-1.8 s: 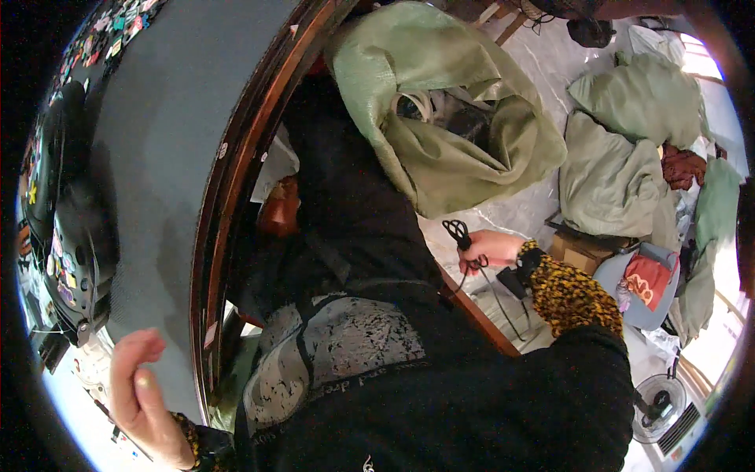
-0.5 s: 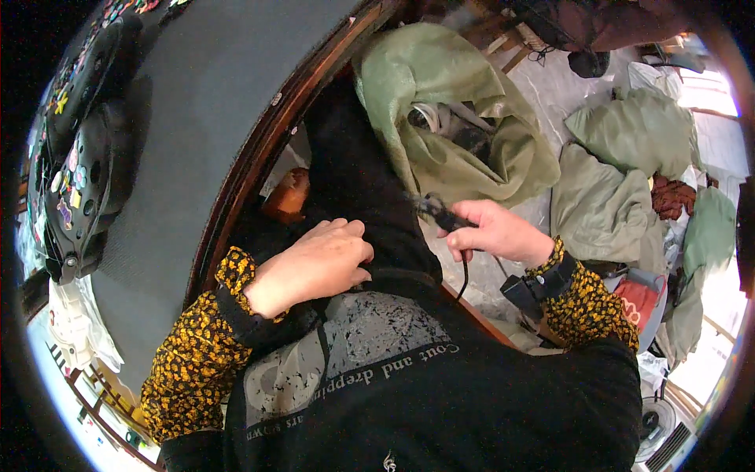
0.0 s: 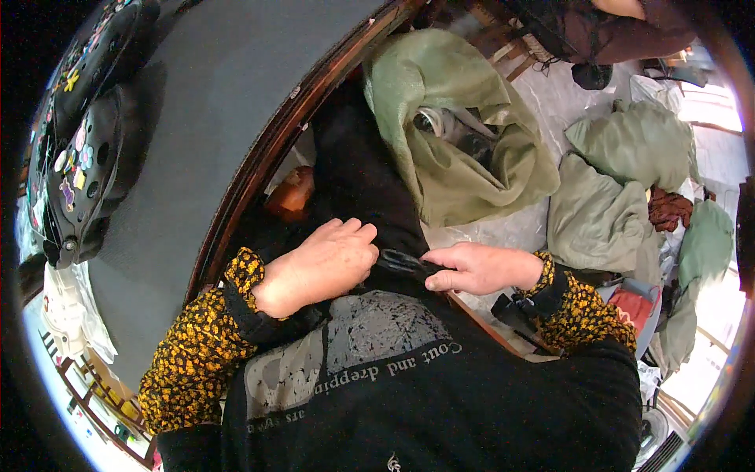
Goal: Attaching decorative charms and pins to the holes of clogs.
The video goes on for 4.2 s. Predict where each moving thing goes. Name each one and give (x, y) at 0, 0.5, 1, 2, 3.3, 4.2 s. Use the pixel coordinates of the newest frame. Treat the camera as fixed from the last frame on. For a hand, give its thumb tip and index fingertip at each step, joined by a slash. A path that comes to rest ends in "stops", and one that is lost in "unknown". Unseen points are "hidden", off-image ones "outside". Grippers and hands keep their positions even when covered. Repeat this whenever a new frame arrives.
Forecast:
left hand: (360, 268)/(355, 263) (368, 245)/(362, 242) (382, 263)/(372, 260) (211, 367)/(218, 360) (337, 336)/(350, 325) (350, 340)/(340, 332)
right hand: (425, 285)/(425, 277) (410, 283)/(434, 280) (401, 277)/(428, 273) (431, 11)/(423, 13) outside outside

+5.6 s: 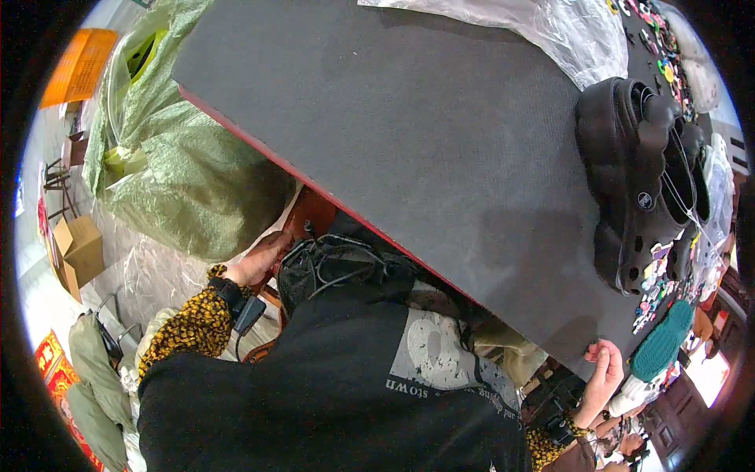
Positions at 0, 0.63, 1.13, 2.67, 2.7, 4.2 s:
left hand: (289, 232)/(298, 240) (288, 262)/(280, 260) (295, 281)/(287, 285) (384, 209)/(385, 219) (384, 209)/(384, 219) (530, 221)/(487, 216)
right hand: (605, 349)/(599, 343) (603, 347)/(599, 340) (602, 346)/(600, 338) (624, 344)/(625, 336) (625, 344)/(625, 337) (607, 335)/(605, 329)

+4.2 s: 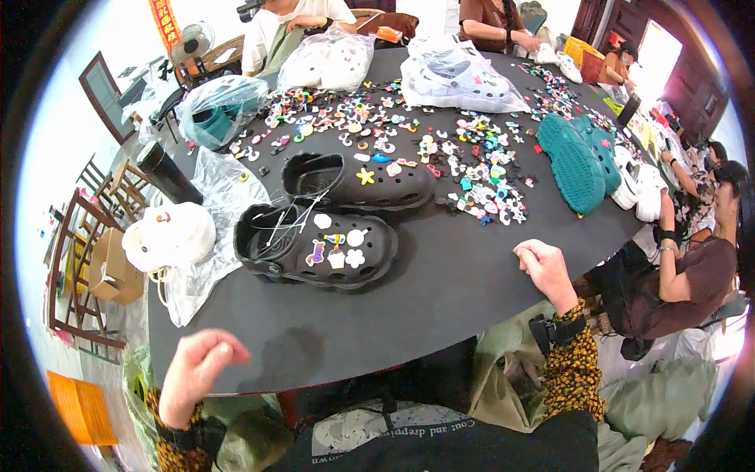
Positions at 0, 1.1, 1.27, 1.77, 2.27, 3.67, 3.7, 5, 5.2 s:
pair of black clogs with charms: (335, 218) (335, 218) (342, 220) (334, 219) (333, 232) (561, 130) (564, 128) (546, 163) (546, 163)
left hand: (233, 350)/(244, 359) (323, 206)/(319, 184) (326, 206)/(327, 195) (324, 206)/(326, 201) (314, 221)/(318, 213) (547, 121)/(545, 114) (549, 120)/(547, 113) (410, 106)/(400, 100) (404, 109)/(396, 102)

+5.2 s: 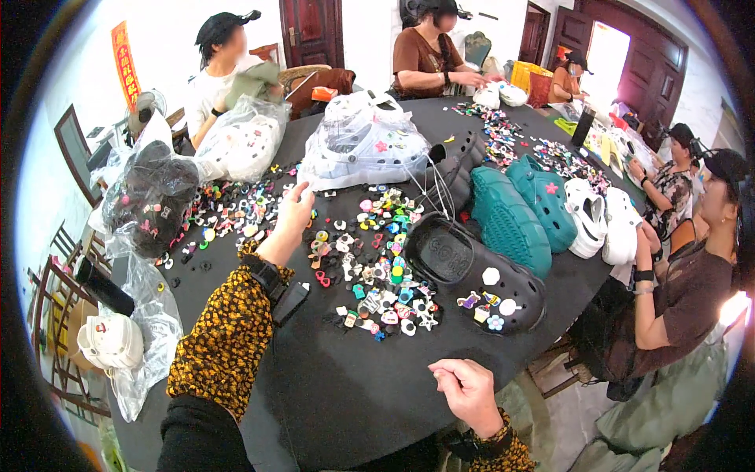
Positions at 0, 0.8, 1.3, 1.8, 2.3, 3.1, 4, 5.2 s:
pair of light blue clogs with charms: (366, 146) (358, 141) (315, 281) (327, 261) (334, 265) (221, 338) (222, 340) (215, 341)
clear plastic zip bag: (361, 149) (353, 141) (312, 301) (322, 282) (325, 277) (209, 352) (226, 359) (214, 368)
left hand: (309, 194)/(304, 185) (298, 139)/(311, 139) (266, 317)/(275, 309) (236, 268)/(244, 282) (247, 259)/(250, 263) (129, 375)/(138, 373) (189, 419)/(199, 418) (189, 439)/(186, 405)
right hand: (435, 372)/(432, 367) (441, 368)/(435, 365) (441, 361)/(437, 358) (429, 357)/(428, 336) (370, 303)/(367, 302) (289, 366)/(289, 324) (286, 384)/(276, 364) (226, 449)/(218, 439)

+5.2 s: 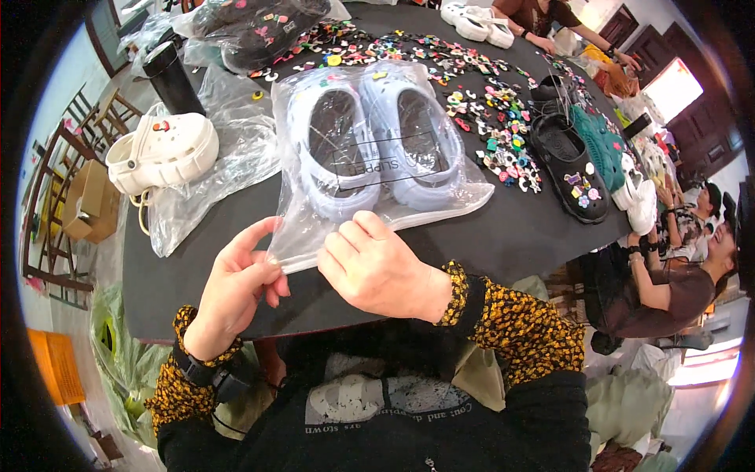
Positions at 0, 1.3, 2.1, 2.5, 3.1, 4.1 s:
pair of light blue clogs with charms: (372, 139) (372, 139) (372, 139) (372, 139) (379, 144) (394, 145)
clear plastic zip bag: (372, 163) (375, 164) (382, 162) (381, 151) (382, 146) (389, 156)
left hand: (276, 267)/(278, 222) (290, 269)/(283, 224) (318, 215)/(315, 212) (321, 168)/(325, 173) (462, 265)/(455, 252) (323, 135)/(322, 130)
right hand: (341, 273)/(337, 259) (500, 200)/(507, 190) (459, 231)/(461, 212) (398, 239)/(395, 201) (407, 180)/(429, 132) (410, 155)/(414, 127)

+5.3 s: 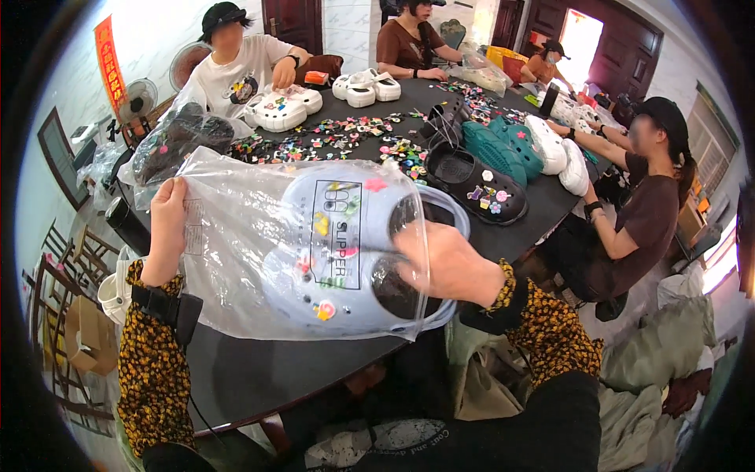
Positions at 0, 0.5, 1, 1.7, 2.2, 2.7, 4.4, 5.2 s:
pair of light blue clogs with charms: (360, 250) (392, 224) (390, 209) (393, 245) (385, 226) (332, 221) (288, 264) (276, 266)
clear plastic zip bag: (301, 248) (321, 228) (325, 199) (259, 222) (260, 230) (233, 242) (246, 211) (246, 211)
left hand: (181, 177)/(189, 185) (207, 185)/(213, 198) (226, 216)/(233, 225) (159, 202)/(163, 204) (164, 213)/(150, 194) (268, 309)/(271, 301) (268, 255)/(259, 266) (244, 257)/(243, 253)
right hand: (403, 267)/(401, 247) (434, 242)/(436, 223) (428, 221)/(432, 203) (436, 259)/(442, 242) (433, 229)/(438, 220) (384, 222)/(378, 212) (350, 263)/(339, 271) (381, 171)/(377, 170)

